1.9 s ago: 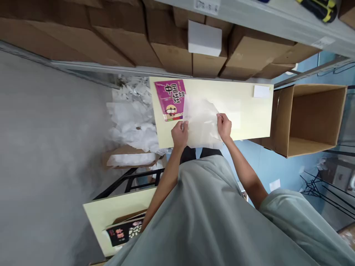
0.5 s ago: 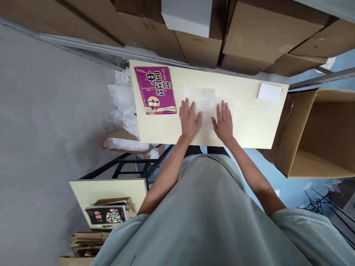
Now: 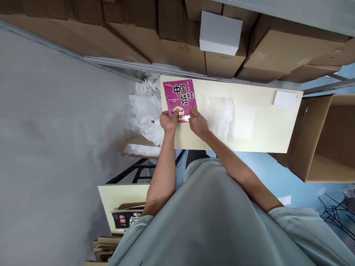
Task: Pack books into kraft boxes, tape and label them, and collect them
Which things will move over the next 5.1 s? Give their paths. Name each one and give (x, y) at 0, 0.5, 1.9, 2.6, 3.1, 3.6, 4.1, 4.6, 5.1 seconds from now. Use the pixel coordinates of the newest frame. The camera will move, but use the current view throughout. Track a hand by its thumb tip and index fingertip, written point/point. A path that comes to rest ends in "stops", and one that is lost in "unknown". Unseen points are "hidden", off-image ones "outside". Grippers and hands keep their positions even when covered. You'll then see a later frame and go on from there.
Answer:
purple book: (181, 100) (217, 109) (226, 119) (227, 120) (251, 119) (252, 125) (202, 115) (170, 98) (161, 100)
translucent white foam sheet: (218, 117) (218, 117) (225, 116) (226, 119) (250, 119) (253, 126) (203, 115) (172, 98) (163, 99)
small white foam sheet: (243, 122) hidden hidden hidden hidden (225, 119) (207, 127) (178, 112) hidden
left hand: (177, 111)/(173, 113) (209, 123)/(206, 120) (216, 120)/(215, 119) unknown
right hand: (188, 118)/(184, 111) (227, 116)/(228, 113) (232, 121)/(230, 122) (226, 121)/(223, 119) (249, 122)/(251, 120) (256, 127)/(256, 124) (207, 118)/(208, 117) (180, 102)/(182, 100) (180, 118)/(179, 107)

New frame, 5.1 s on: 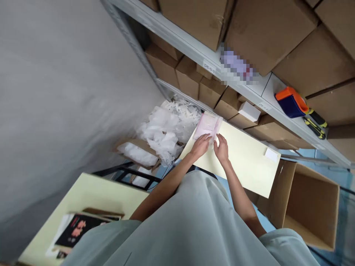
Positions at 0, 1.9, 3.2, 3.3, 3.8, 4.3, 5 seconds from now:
small kraft box with white label: hidden outside hidden hidden hidden outside (253, 194)
left hand: (207, 143)/(213, 138) outside outside unknown
right hand: (215, 141)/(214, 135) outside outside outside outside outside/(158, 249) (280, 202)/(277, 196)

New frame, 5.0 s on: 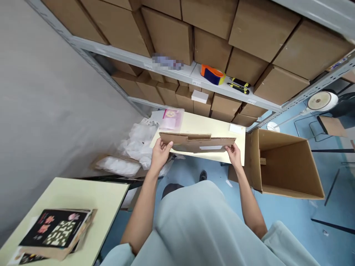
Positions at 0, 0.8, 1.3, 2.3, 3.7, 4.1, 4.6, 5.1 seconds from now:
small kraft box with white label: (197, 143) (203, 130) (206, 126) (206, 128) (205, 129) (202, 129) stops
orange and blue tape dispenser: (212, 75) (212, 75) (212, 75) (212, 75) (212, 75) (208, 71) (208, 84) (205, 103)
right hand: (226, 146)/(226, 146) (221, 132)/(221, 133) (221, 131)/(221, 130) (216, 126)/(222, 125) (213, 108)/(209, 108) (209, 79)/(211, 75) (203, 87)/(206, 89) (199, 106)/(198, 110)

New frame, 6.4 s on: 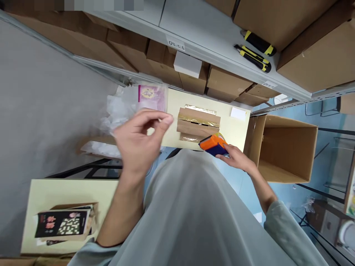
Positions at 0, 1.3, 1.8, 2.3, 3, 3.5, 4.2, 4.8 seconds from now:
small kraft box with white label: (198, 124) (192, 121) (200, 123) (203, 124) (203, 124) (202, 124) (179, 128) (195, 122)
orange and blue tape dispenser: (214, 146) (207, 126) (210, 127) (240, 135) (236, 134) (233, 124) (190, 4) (197, 14)
left hand: (177, 120)/(177, 121) (179, 118)/(175, 113) (199, 132)/(191, 111) (199, 131)/(189, 110) (201, 129)/(190, 111) (208, 135)/(202, 111) (186, 59)/(192, 30) (180, 119)/(179, 115)
right hand: (214, 155)/(220, 155) (202, 128)/(216, 132) (204, 129)/(216, 132) (235, 136)/(243, 142) (232, 136)/(238, 139) (230, 124)/(233, 128) (191, 15)/(197, 10) (217, 119)/(226, 113)

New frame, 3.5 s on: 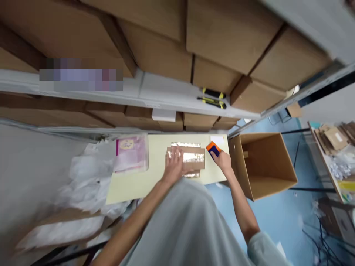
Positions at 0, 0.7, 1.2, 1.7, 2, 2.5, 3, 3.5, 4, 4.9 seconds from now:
small kraft box with white label: (187, 159) (165, 170) (180, 159) (186, 157) (185, 158) (180, 156) (178, 158) (180, 162) (179, 151) (175, 153)
orange and blue tape dispenser: (214, 150) (160, 84) (166, 88) stops
left hand: (195, 167)/(184, 147) (162, 117)/(163, 101) (165, 161)/(163, 157) (174, 155)/(172, 159) (169, 156)/(169, 159) (161, 176)/(163, 172) (152, 151)/(160, 152) (170, 165)/(159, 159) (152, 161)/(150, 154) (127, 165)/(124, 161)
right hand: (211, 151)/(215, 153) (161, 91)/(164, 86) (199, 150)/(205, 143) (203, 155)/(206, 152) (203, 156)/(203, 152) (197, 166)/(199, 165) (201, 149)/(199, 150) (194, 162)/(200, 156) (206, 154)/(207, 149) (179, 160)/(185, 151)

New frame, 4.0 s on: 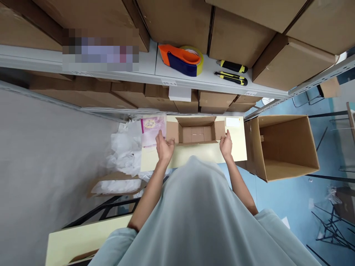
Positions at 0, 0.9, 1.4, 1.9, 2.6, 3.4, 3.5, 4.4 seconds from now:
purple book: (153, 131) (153, 131) (156, 131) (153, 130) (180, 121) (193, 137) (193, 136) (198, 135)
translucent white foam sheet: (154, 131) (154, 131) (157, 131) (153, 130) (180, 119) (192, 137) (192, 136) (198, 135)
small white foam sheet: (151, 137) (151, 137) (137, 134) (153, 139) (185, 136) hidden hidden hidden
left hand: (172, 139)/(169, 132) (152, 140)/(149, 137) (136, 130)/(140, 133) (152, 136)/(151, 130) (172, 144)/(174, 130) (193, 151)/(199, 147) (193, 151)/(198, 147) (192, 147)/(186, 136)
right hand: (221, 135)/(222, 131) (197, 138)/(202, 130) (160, 132)/(169, 129) unknown

